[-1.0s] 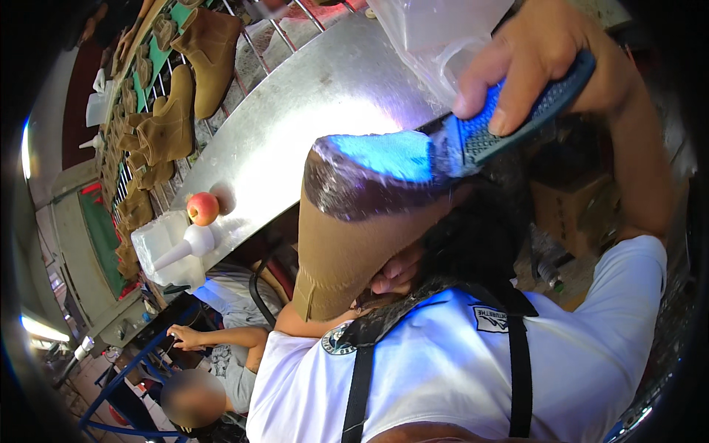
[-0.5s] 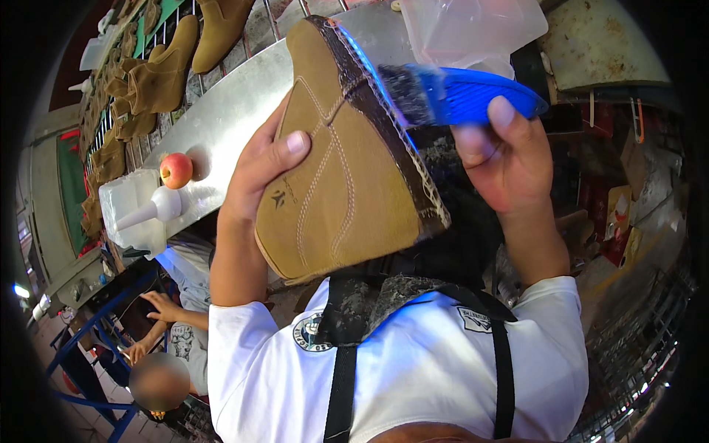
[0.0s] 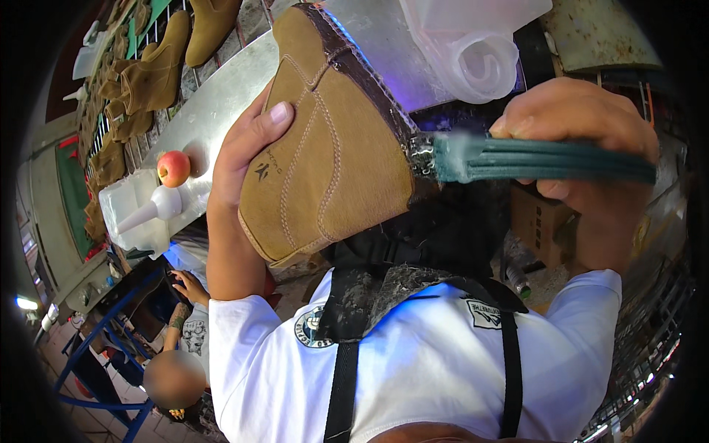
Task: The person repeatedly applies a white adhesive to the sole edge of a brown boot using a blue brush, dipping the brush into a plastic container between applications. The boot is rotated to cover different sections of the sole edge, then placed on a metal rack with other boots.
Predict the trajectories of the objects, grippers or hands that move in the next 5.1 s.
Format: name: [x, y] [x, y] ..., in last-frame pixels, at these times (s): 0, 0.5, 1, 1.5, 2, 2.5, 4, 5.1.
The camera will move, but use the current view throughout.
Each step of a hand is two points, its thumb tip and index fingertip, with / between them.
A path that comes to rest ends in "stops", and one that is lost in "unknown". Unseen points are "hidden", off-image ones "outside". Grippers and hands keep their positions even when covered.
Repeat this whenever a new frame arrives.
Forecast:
brown suede ankle boot: [327, 144] [305, 141] [162, 47] outside outside outside stops
blue glue brush: [526, 159] [505, 144] outside hidden hidden hidden hidden hidden
left hand: [281, 103]/[311, 75] [254, 114]/[298, 90] [148, 65]/[158, 15] outside outside [305, 29]/[271, 5] [374, 85]/[346, 49] [386, 136]/[381, 89]
right hand: [544, 186]/[525, 128] [515, 153]/[494, 122] unknown

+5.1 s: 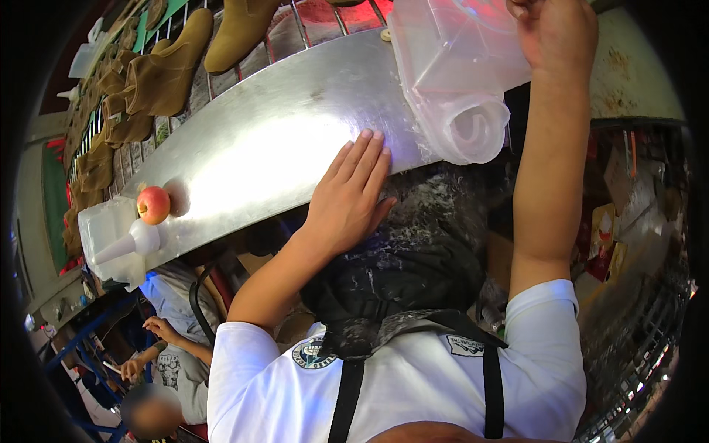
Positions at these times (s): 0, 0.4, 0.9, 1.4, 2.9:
left hand: [388, 198]/[389, 149] [400, 173]/[376, 119] [392, 206]/[399, 157] [156, 86]/[140, 83] [172, 68]/[158, 47]

